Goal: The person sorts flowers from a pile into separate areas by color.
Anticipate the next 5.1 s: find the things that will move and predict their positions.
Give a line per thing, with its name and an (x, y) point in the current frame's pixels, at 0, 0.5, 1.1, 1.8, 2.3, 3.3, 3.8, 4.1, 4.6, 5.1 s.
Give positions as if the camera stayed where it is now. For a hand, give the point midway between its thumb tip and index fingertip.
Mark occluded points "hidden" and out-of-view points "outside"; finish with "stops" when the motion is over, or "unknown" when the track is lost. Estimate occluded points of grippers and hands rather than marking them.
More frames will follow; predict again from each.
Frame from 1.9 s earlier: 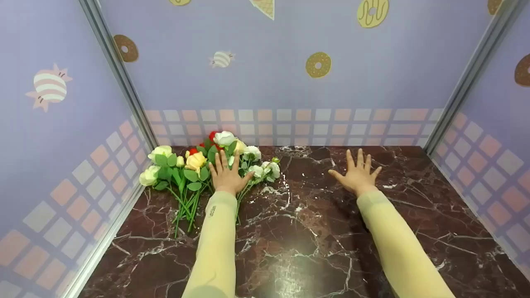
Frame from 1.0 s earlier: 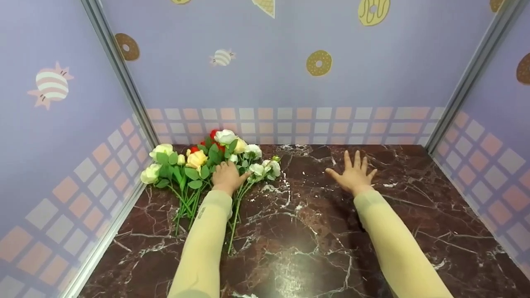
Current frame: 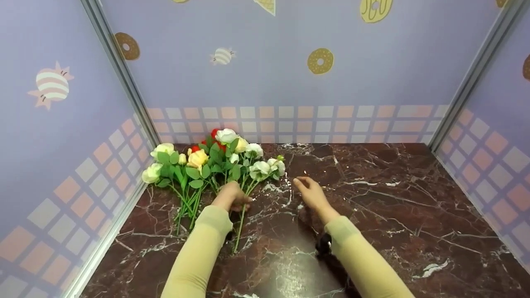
white flower spray with bare stem: (257, 180) (269, 176) (273, 163) (276, 165) (298, 158) (389, 153) (411, 157) (413, 163) stops
left hand: (248, 197) (267, 189) (276, 184) (279, 184) (261, 180) (225, 186) (223, 190) (223, 189) (230, 185) (239, 182)
right hand: (293, 176) (280, 195) (276, 211) (282, 212) (298, 202) (379, 192) (413, 192) (424, 194) stops

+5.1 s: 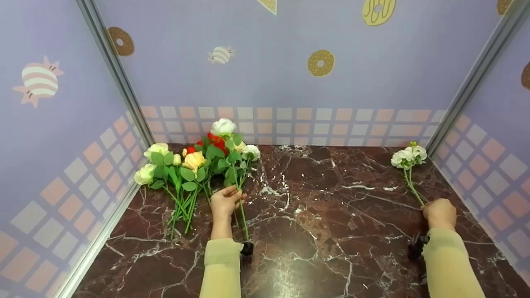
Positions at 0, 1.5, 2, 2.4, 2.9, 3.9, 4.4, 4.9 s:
large white rose: (232, 164) (260, 155) (277, 156) (285, 157) (294, 155) (346, 147) (388, 149) (429, 150)
left hand: (236, 185) (265, 182) (282, 185) (290, 187) (279, 184) (206, 186) (206, 194) (210, 195)
right hand: (421, 203) (302, 196) (287, 205) (287, 209) (292, 206) (338, 190) (375, 190) (418, 189)

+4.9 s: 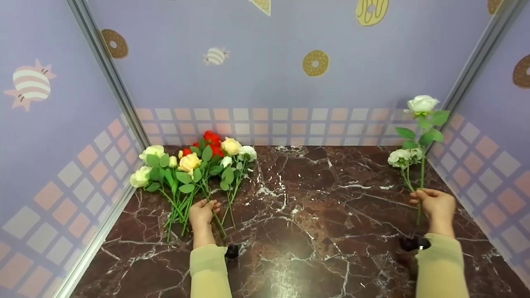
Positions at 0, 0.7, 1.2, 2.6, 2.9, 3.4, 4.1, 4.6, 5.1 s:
large white rose: (423, 148) (423, 163) hidden (420, 168) stops
peach-yellow rose: (198, 183) (205, 176) (219, 171) (243, 165) (252, 161) (269, 160) (285, 163) (292, 161) (307, 156)
left hand: (206, 197) (214, 190) (228, 187) (248, 185) (256, 184) (272, 183) (287, 188) (282, 188) (254, 184)
right hand: (413, 187) (429, 202) unknown

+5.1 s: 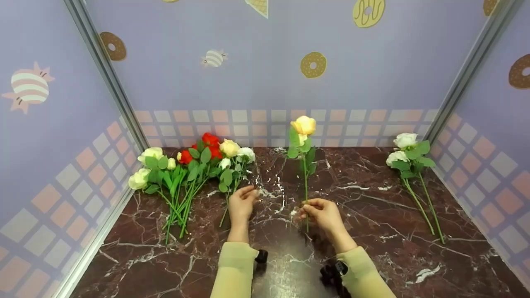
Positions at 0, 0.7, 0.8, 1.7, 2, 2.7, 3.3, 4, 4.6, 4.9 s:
peach-yellow rose: (305, 157) (340, 153) (347, 153) (370, 171) stops
small white rosebud: (225, 177) (225, 177) (225, 177) (229, 177) (228, 177) (232, 173) (242, 168) (263, 164) (277, 168) (279, 168)
left hand: (252, 186) (225, 190) (225, 190) (228, 187) (230, 189) (236, 189) (246, 186) (268, 187) (282, 190) (284, 191)
right hand: (301, 201) (337, 193) (344, 193) (375, 199) (375, 199) (375, 200) (357, 188) (312, 196) (285, 211) (284, 213)

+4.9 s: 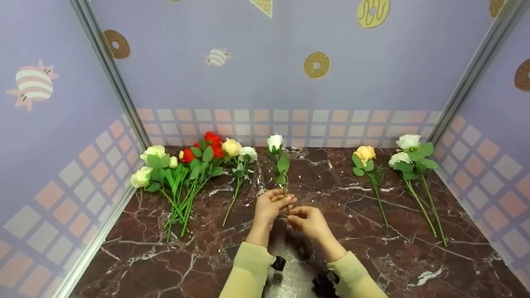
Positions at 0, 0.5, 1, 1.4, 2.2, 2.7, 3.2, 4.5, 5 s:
small white rosebud: (281, 168) (283, 168) (295, 163) (313, 157) (387, 150) (415, 160) (417, 174) stops
leafy white flower spray: (242, 170) (242, 170) (242, 170) (242, 170) (242, 170) (243, 169) (249, 169) (263, 163) (277, 157)
left hand: (286, 191) (273, 187) (248, 184) (229, 185) (229, 197) (234, 196) (246, 193) (264, 194) (279, 195)
right hand: (286, 213) (290, 210) (300, 205) (315, 197) (382, 187) (417, 195) (430, 211) (354, 187) (304, 194)

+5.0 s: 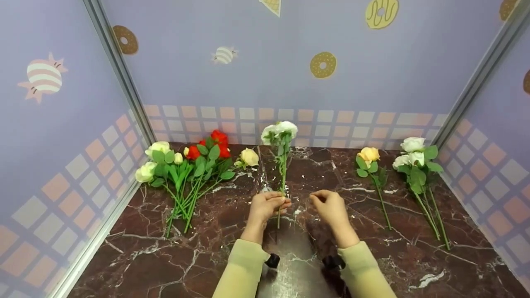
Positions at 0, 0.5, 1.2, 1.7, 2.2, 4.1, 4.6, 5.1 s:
leafy white flower spray: (282, 156) (302, 155) (312, 155) (327, 151) (357, 149) hidden hidden hidden
red rose: (213, 152) (213, 152) (213, 152) (213, 152) (213, 152) (214, 154) (214, 152) (216, 139)
left hand: (283, 194) (299, 200) (306, 207) (280, 192) (231, 179) (194, 196) (196, 191) (204, 177)
right hand: (308, 193) (299, 190) (304, 189) (319, 185) (344, 181) unknown

